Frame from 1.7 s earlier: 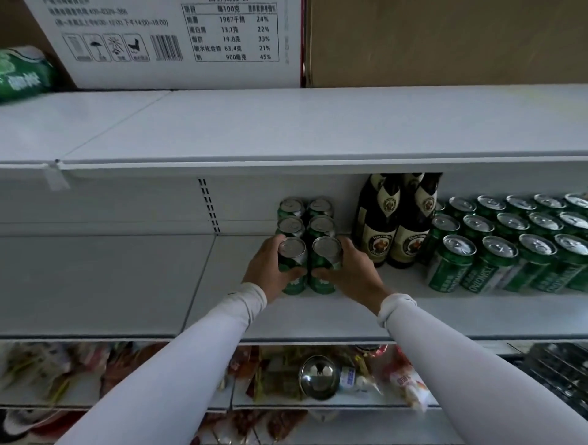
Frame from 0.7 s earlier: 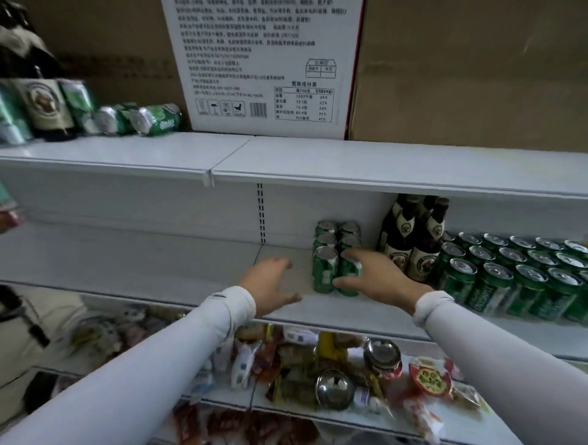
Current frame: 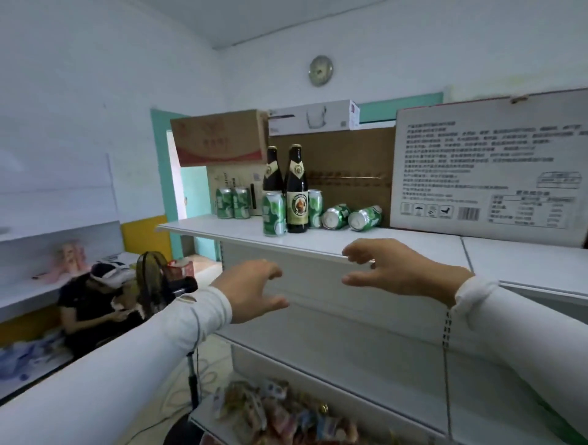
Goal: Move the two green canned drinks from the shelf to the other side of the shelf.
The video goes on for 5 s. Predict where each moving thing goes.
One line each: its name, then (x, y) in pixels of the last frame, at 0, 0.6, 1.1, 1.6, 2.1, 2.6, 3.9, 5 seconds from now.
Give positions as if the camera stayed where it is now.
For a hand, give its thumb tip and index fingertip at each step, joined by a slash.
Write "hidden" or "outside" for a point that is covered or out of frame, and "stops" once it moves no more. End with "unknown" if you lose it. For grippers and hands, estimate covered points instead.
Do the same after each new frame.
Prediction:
green drink can: (274, 213) (274, 213) (274, 213) (274, 215) (280, 217) (296, 218) outside (473, 353)
green drink can: (314, 208) (314, 208) (314, 208) (313, 208) (326, 213) (333, 215) outside (519, 349)
left hand: (291, 297)/(284, 268) (264, 227)/(260, 212) (274, 206)/(270, 188) (276, 210)/(277, 191) (283, 212)/(282, 193) (300, 208)/(299, 195) outside (493, 358)/(472, 330)
right hand: (341, 280)/(340, 252) (316, 228)/(321, 215) (320, 206)/(329, 193) (308, 207)/(317, 196) (328, 211)/(332, 202) (328, 209)/(341, 206) outside (514, 353)/(519, 329)

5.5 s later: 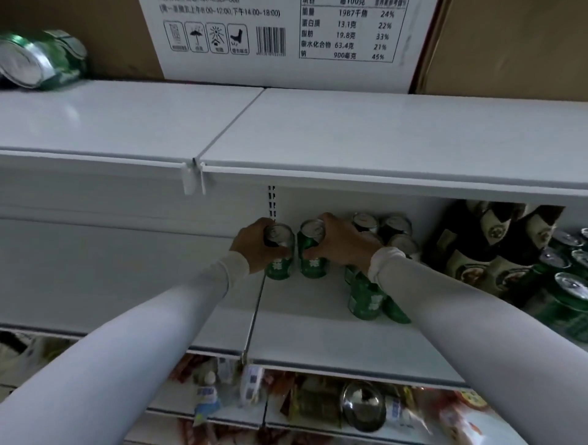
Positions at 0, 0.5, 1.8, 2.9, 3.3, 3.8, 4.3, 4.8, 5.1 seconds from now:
green drink can: (278, 250) (281, 233) stops
green drink can: (312, 248) (309, 235) stops
green drink can: (42, 61) (42, 61) (42, 61) (42, 61) (42, 61) (42, 61) (29, 58) (92, 26) (95, 28)
left hand: (294, 256)/(276, 230) (291, 231)/(277, 207) (272, 264)/(264, 236) outside outside outside outside outside (5, 64)/outside
right hand: (301, 254)/(316, 226) (296, 238)/(316, 213) (298, 260)/(313, 243) outside outside (25, 50)/(16, 9) (31, 79)/outside (84, 37)/outside (81, 30)/outside

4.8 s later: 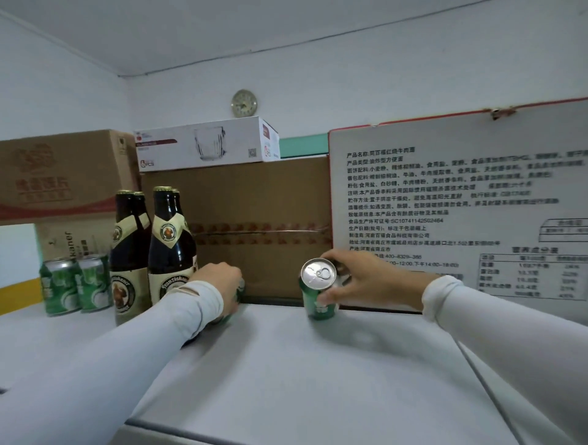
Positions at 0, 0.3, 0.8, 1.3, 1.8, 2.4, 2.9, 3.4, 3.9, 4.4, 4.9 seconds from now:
green drink can: (233, 294) (240, 299) (262, 310) (263, 314) (266, 314) outside outside outside outside outside outside
green drink can: (319, 288) (326, 292) (331, 304) (336, 304) (327, 306) (580, 437) outside outside outside outside outside
left hand: (236, 294)/(233, 282) (240, 311)/(235, 290) (261, 326)/(251, 291) (278, 297)/(273, 260) (280, 302)/(271, 273) outside/(428, 383) outside outside outside outside outside
right hand: (317, 300)/(314, 265) (324, 299)/(323, 269) (319, 283)/(328, 281) (330, 280)/(329, 272) (304, 299)/(325, 279) (536, 436)/(583, 403) outside outside outside outside outside

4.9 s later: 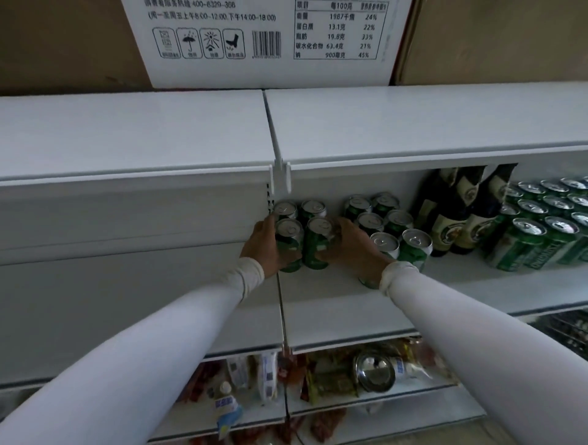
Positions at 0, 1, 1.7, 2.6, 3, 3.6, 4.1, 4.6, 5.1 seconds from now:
green drink can: outside outside outside outside outside hidden outside (390, 345) (296, 281)
green drink can: outside outside outside outside outside hidden hidden (481, 360) (336, 275)
left hand: (303, 255)/(277, 217) outside unknown
right hand: (316, 255)/(332, 226) outside unknown

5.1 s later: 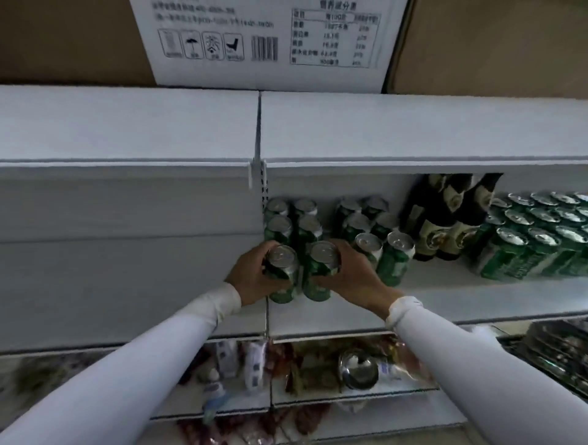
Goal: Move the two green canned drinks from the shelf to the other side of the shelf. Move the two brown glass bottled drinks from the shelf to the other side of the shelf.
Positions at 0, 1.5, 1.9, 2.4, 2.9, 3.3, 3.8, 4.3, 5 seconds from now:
left hand: (294, 284)/(284, 250) (292, 276)/(265, 232) (257, 348)/(232, 301) outside outside outside outside outside unknown
right hand: (310, 278)/(323, 246) (307, 277)/(324, 240) (297, 310)/(302, 265) (26, 329)/(55, 248) outside outside outside outside unknown

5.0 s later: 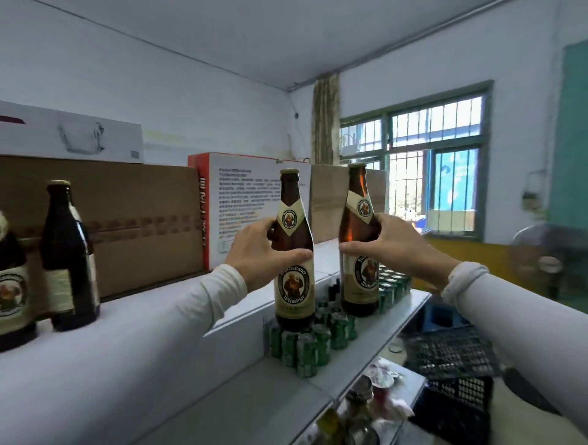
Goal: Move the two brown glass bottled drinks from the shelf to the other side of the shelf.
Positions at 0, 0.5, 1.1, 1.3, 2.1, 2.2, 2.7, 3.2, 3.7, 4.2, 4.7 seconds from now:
brown glass beer bottle: (293, 254) (456, 306) (418, 313) (403, 307) (384, 301) (383, 300) (372, 296) (367, 294) (368, 293) (372, 289) (372, 289)
brown glass beer bottle: (359, 243) (508, 292) (452, 300) (432, 294) (395, 292) (394, 292) (381, 291) (382, 287) (378, 286) stops
left hand: (311, 252)/(294, 234) (478, 309)/(450, 284) (434, 316)/(414, 299) (416, 311)/(397, 296) (394, 300)/(372, 297) (392, 299)/(371, 294) (378, 298)/(360, 291) (373, 298)/(355, 292) (373, 297)/(355, 291) (386, 300)/(366, 296) (399, 323)/(374, 319)
right hand: (338, 247)/(354, 231) (489, 296)/(500, 281) (441, 304)/(449, 295) (424, 300)/(430, 290) (394, 301)/(388, 290) (392, 300)/(386, 291) (380, 300)/(375, 291) (379, 295)/(376, 287) (375, 294)/(371, 285) (387, 292)/(375, 281) (391, 305)/(378, 300)

